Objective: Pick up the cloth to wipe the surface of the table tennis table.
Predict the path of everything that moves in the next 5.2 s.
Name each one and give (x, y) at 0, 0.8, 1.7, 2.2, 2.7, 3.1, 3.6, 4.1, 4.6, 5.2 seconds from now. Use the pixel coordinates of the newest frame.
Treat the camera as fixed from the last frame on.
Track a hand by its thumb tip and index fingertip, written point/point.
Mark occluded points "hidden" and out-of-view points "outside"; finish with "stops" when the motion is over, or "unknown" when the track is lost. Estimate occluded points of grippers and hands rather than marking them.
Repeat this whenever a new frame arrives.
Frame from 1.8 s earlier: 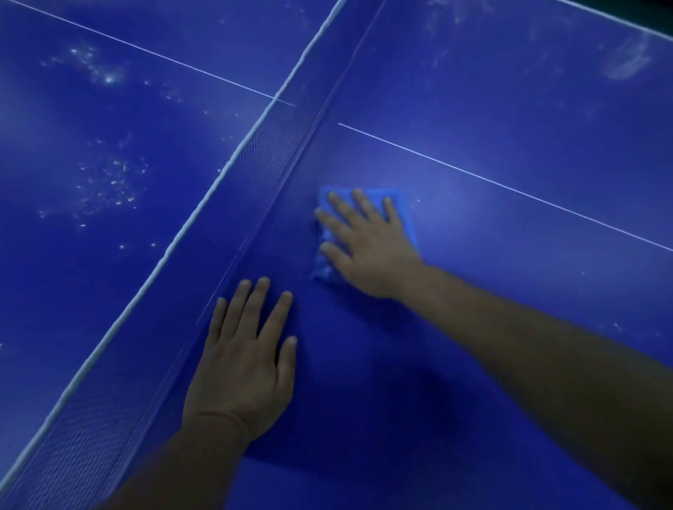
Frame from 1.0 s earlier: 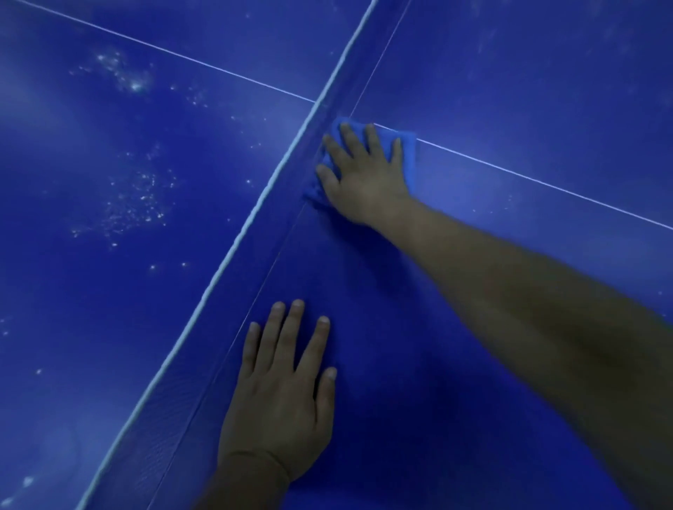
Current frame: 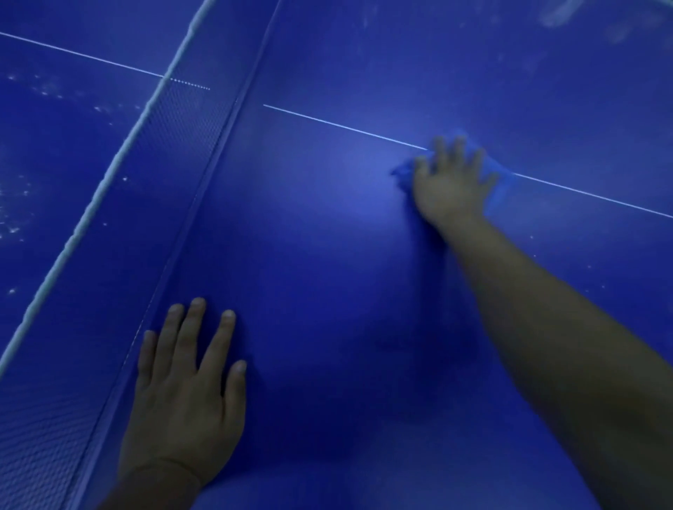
folded blue cloth: (454, 177) (528, 196) (541, 218) (536, 329) (578, 407) (590, 411) outside outside outside outside
left hand: (238, 361)/(223, 314) (241, 360)/(223, 313) (242, 354)/(230, 307) (249, 358)/(227, 309) outside/(365, 460) outside/(373, 467) outside/(391, 481) outside/(396, 487) outside/(395, 491) outside
right hand: (420, 160)/(438, 140) (498, 177)/(517, 158) (507, 213)/(519, 187) (493, 342)/(483, 294) (530, 414)/(524, 361) (550, 380)/(574, 350) outside/(563, 488) outside outside outside

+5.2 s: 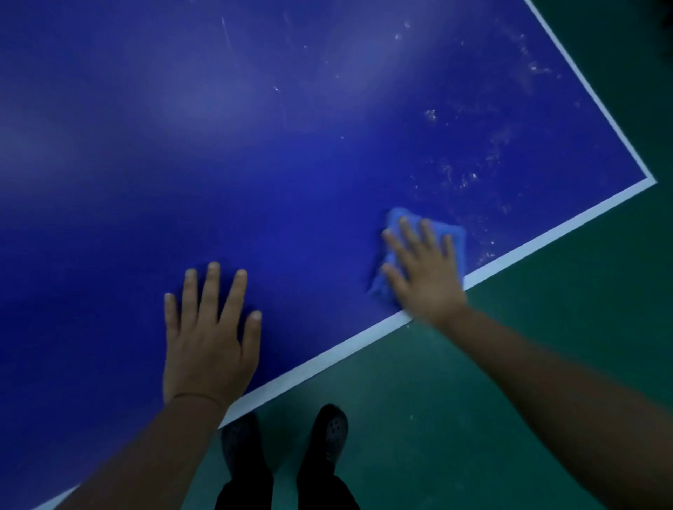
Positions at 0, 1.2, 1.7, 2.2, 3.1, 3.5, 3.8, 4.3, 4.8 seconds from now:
folded blue cloth: (420, 259) (403, 255) (329, 250) (308, 275) (394, 267) (395, 237) (322, 228) (301, 177) (301, 79)
left hand: (251, 312)/(232, 273) (248, 309)/(232, 278) (241, 309)/(229, 277) (226, 308)/(211, 276) (158, 336)/(156, 295) (156, 335)/(154, 295) (156, 335)/(154, 295) (156, 322)/(153, 292) (161, 154)/(130, 132)
right hand: (389, 262)/(392, 228) (435, 210)/(426, 220) (300, 298)/(286, 257) (283, 312)/(265, 280) (348, 255)/(366, 223) (352, 224)/(375, 196) (282, 232)/(288, 196) (253, 184)/(259, 148) (263, 88)/(264, 58)

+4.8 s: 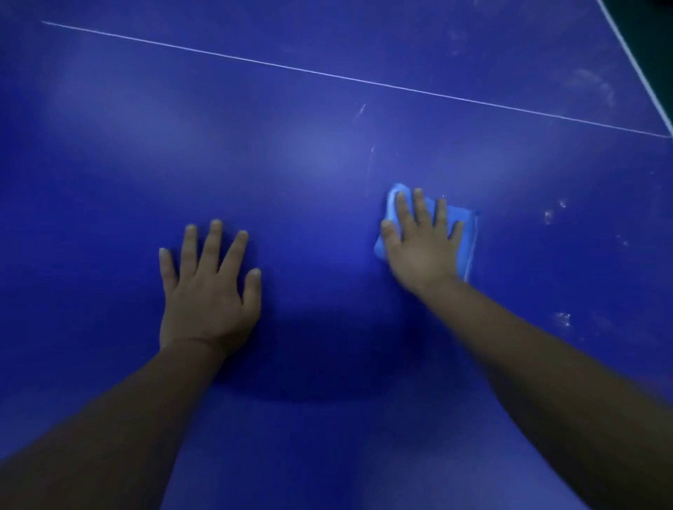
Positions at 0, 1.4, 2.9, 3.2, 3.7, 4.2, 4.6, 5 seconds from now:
folded blue cloth: (427, 233) (439, 138) (383, 111) (425, 129) (476, 213) (465, 276) (484, 260) (513, 307)
left hand: (254, 272)/(239, 233) (249, 269)/(238, 238) (248, 272)/(237, 240) (250, 272)/(238, 238) (249, 275)/(236, 242) (253, 270)/(238, 240) (259, 272)/(241, 236) (283, 326)/(266, 279)
right hand: (385, 228)/(397, 198) (404, 130)/(417, 111) (366, 112)/(368, 86) (391, 123)/(398, 102) (442, 217)/(437, 192) (426, 288)/(420, 254) (443, 261)/(449, 229) (470, 291)/(486, 261)

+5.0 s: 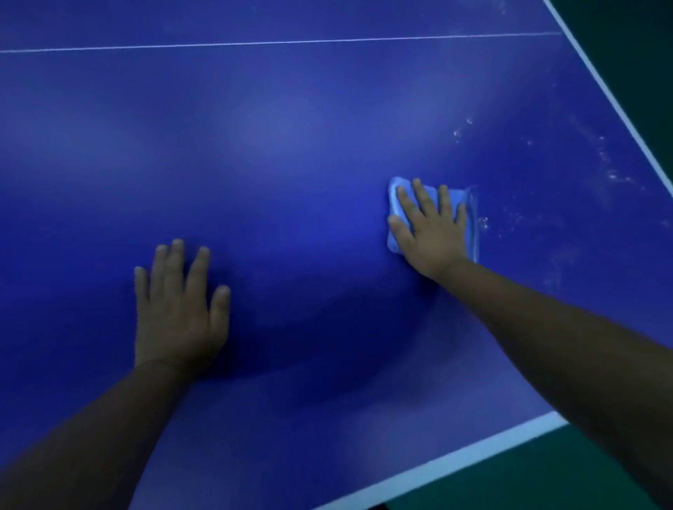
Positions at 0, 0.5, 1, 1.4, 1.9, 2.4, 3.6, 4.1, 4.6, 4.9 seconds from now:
folded blue cloth: (432, 221) (513, 285) (546, 338) (549, 354) (544, 355) (603, 334) (656, 301) outside outside outside
left hand: (224, 289)/(202, 256) (295, 372)/(287, 330) (293, 370)/(287, 327) (293, 373)/(286, 328) (296, 370)/(284, 325) (446, 412)/(400, 372) (537, 378)/(486, 353) (533, 380)/(484, 354) (540, 377)/(481, 356) (527, 382)/(483, 353)
right hand: (393, 217)/(403, 187) (475, 260)/(498, 239) (511, 309)/(537, 292) (517, 333)/(532, 304) (509, 346)/(519, 307) (572, 327)/(574, 293) (624, 300)/(617, 268) (653, 307)/(642, 274) outside outside

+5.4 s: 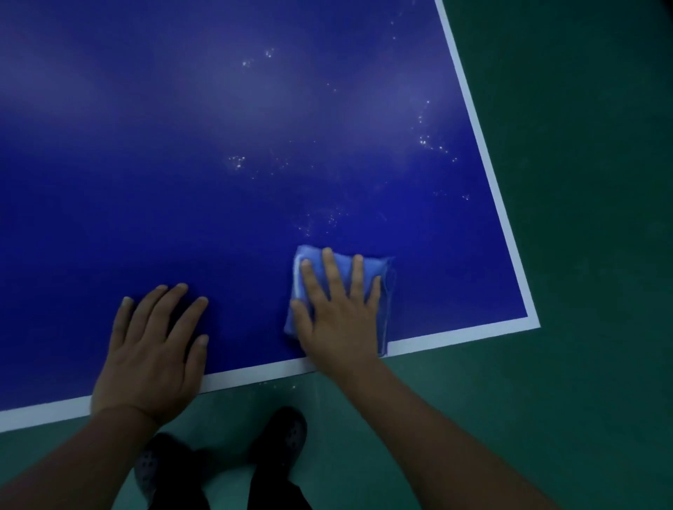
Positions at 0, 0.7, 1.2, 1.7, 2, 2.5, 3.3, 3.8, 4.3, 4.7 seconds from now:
folded blue cloth: (340, 300) (355, 209) (407, 211) (213, 225) (349, 127) (349, 137) (292, 132) (356, 58) (358, 64) (149, 24)
left hand: (201, 335)/(191, 303) (193, 322)/(173, 303) (195, 330)/(173, 306) (191, 323)/(173, 309) (196, 332)/(176, 306) (194, 328)/(178, 308) (100, 119)/(87, 105) (106, 124)/(91, 105) stops
right hand: (300, 300)/(310, 262) (327, 205)/(335, 173) (381, 203)/(389, 177) (161, 236)/(160, 199) (321, 120)/(333, 97) (318, 126)/(330, 102) (253, 127)/(268, 108) (328, 42)/(347, 27) (330, 52)/(346, 34) (111, 19)/outside

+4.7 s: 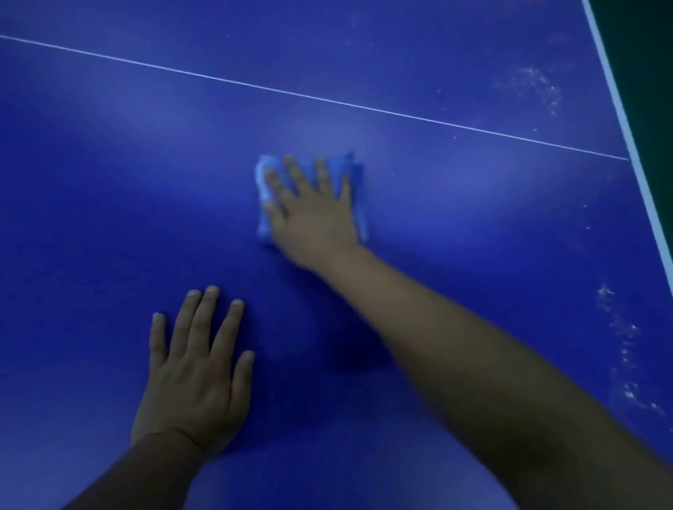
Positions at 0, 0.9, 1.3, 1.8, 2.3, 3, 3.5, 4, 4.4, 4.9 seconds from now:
folded blue cloth: (311, 201) (363, 186) (512, 150) (482, 152) (530, 187) (583, 426) (634, 430) outside outside outside
left hand: (246, 351)/(230, 306) (250, 343)/(227, 309) (251, 341)/(228, 306) (256, 344)/(225, 311) (261, 346)/(228, 309) outside/(413, 441) outside/(412, 448) outside/(409, 448) outside/(412, 450) outside/(419, 448)
right hand: (276, 202)/(278, 169) (324, 175)/(336, 143) (490, 132)/(507, 118) (462, 140)/(467, 120) (498, 186)/(501, 160) (536, 428)/(527, 377) (598, 418)/(596, 374) (636, 405)/(634, 362) outside outside

